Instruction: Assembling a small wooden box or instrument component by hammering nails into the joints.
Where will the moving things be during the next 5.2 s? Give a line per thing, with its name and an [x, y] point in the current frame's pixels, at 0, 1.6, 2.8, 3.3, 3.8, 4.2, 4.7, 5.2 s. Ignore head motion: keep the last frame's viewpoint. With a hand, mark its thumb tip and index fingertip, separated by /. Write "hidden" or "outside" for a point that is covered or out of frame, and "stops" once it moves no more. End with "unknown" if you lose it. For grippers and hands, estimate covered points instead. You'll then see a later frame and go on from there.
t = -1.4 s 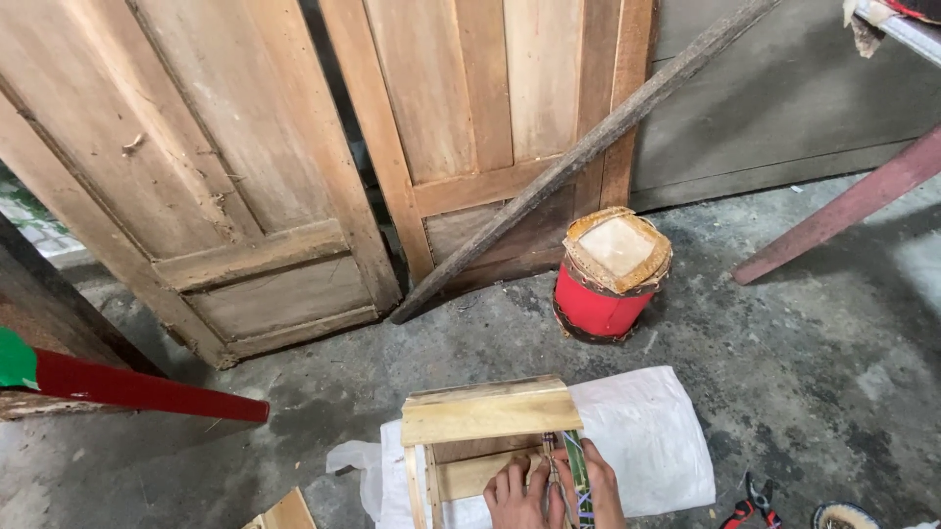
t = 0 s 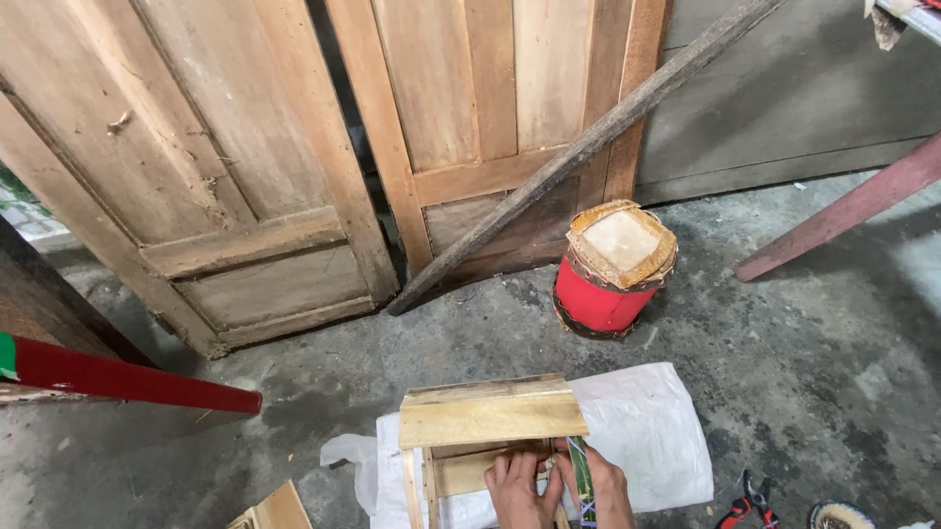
rusty metal pincers: hidden hidden hidden hidden [678, 521] [615, 484] [615, 490] [611, 494]
right hand: [560, 465]/[559, 448] [567, 494]/[561, 470] unknown

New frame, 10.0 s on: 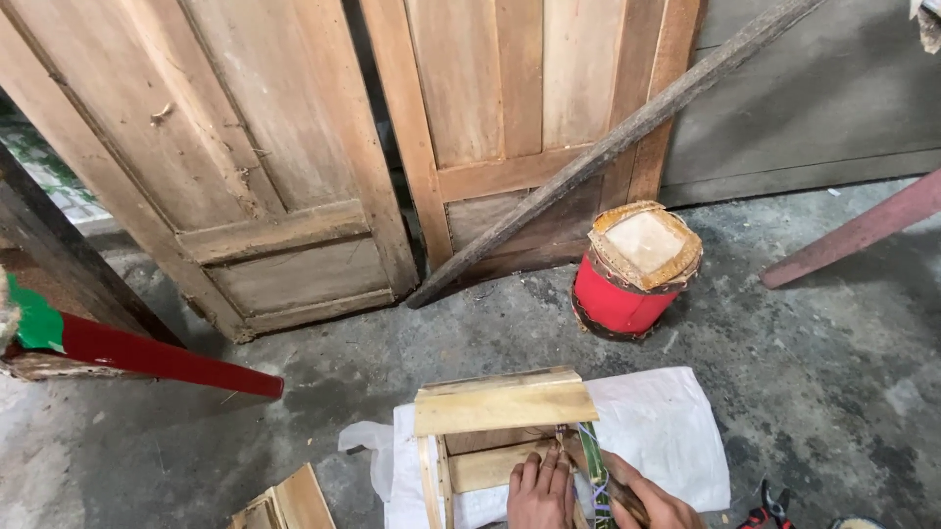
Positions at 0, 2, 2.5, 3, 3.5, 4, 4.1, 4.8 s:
left hand: [574, 483]/[565, 462] [570, 485]/[562, 461] [572, 483]/[564, 461] [572, 481]/[564, 459] [572, 484]/[563, 459] [571, 478]/[564, 460] [572, 470]/[564, 458] [568, 459]/[564, 448]
right hand: [621, 510]/[613, 461] [623, 499]/[613, 476] [579, 483]/[576, 449] [581, 484]/[585, 438] [570, 453]/[565, 442] [577, 458]/[569, 449] stops

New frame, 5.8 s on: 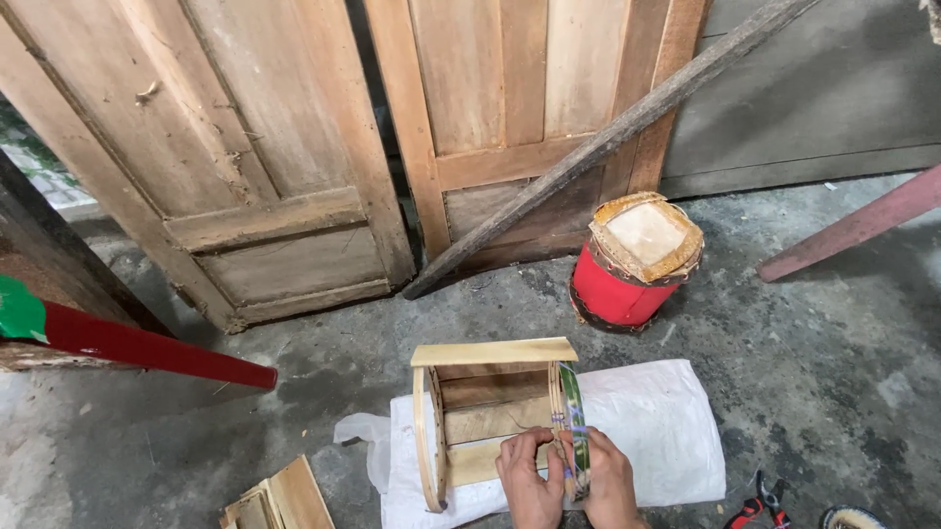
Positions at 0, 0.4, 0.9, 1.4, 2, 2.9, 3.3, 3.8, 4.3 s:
wooden slat drum frame with hoops: [497, 423] [511, 440] [521, 442] [525, 438] [525, 436] [518, 438] [538, 442] [544, 439] [527, 436]
left hand: [555, 455]/[554, 438] [559, 461]/[551, 445] [563, 460]/[554, 450] [566, 488]/[557, 460] [422, 499]/[414, 477] [445, 431]/[443, 427] [457, 437]/[460, 430] [447, 426]/[465, 425] [434, 437]/[447, 440]
right hand: [570, 471]/[562, 441] [568, 457]/[562, 445] [568, 463]/[558, 451] [569, 460]/[561, 448] [568, 457]/[560, 446] [565, 461]/[561, 450] [575, 465]/[571, 457] [584, 459]/[581, 451] [583, 461]/[581, 452]

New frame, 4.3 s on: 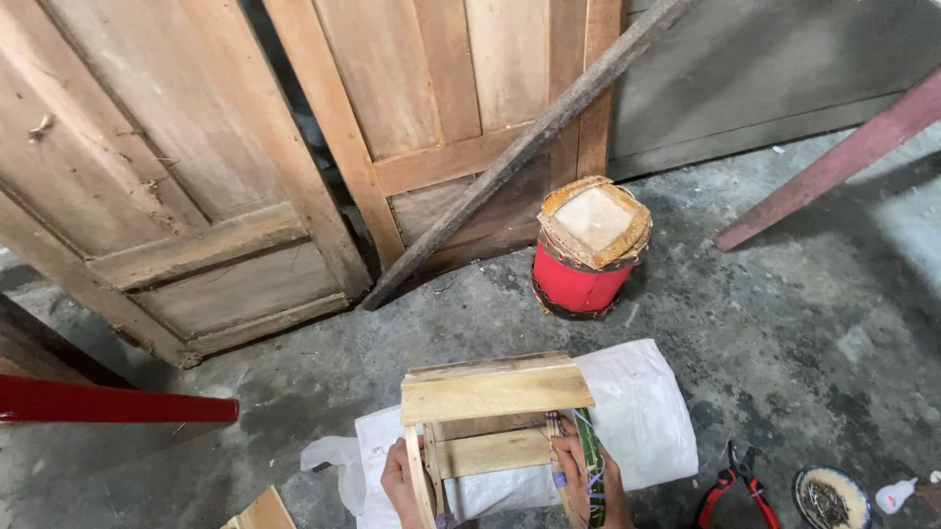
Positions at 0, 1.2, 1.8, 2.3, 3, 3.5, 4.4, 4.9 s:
wooden slat drum frame with hoops: [503, 438] [482, 439] [494, 439] [492, 439] [481, 439] [491, 436] [491, 438] [492, 446]
left hand: [411, 450]/[425, 451] [429, 442]/[430, 454] [434, 450]/[435, 450] [436, 450]/[432, 448] [440, 465]/[422, 447] [431, 469]/[413, 445] [550, 502]/[534, 454] [544, 486]/[539, 460]

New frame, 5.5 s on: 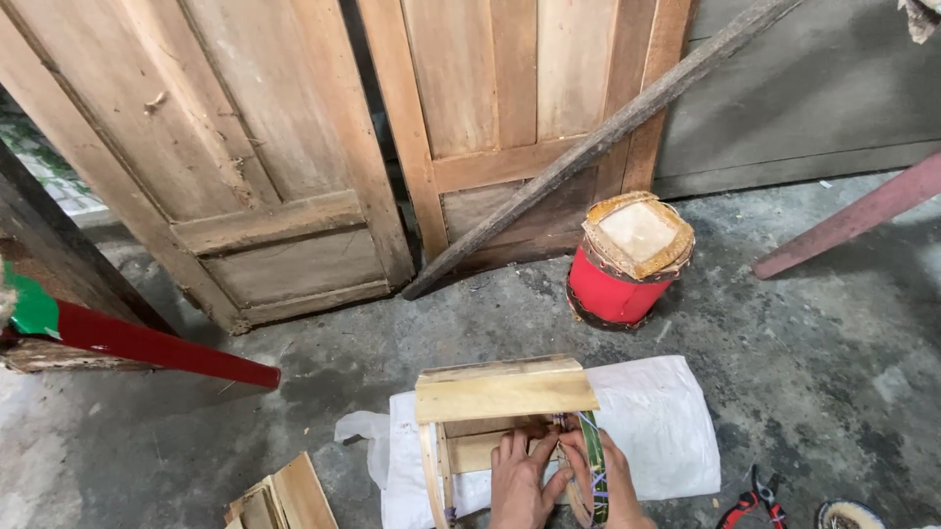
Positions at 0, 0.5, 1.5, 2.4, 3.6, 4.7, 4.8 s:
left hand: [570, 473]/[555, 433] [570, 476]/[555, 432] [562, 470]/[550, 437] [565, 454]/[555, 438] [567, 446]/[560, 441] stops
right hand: [573, 454]/[568, 443] [570, 452]/[572, 443] [569, 448]/[567, 436] [568, 440]/[564, 442] [614, 508]/[617, 496] unknown

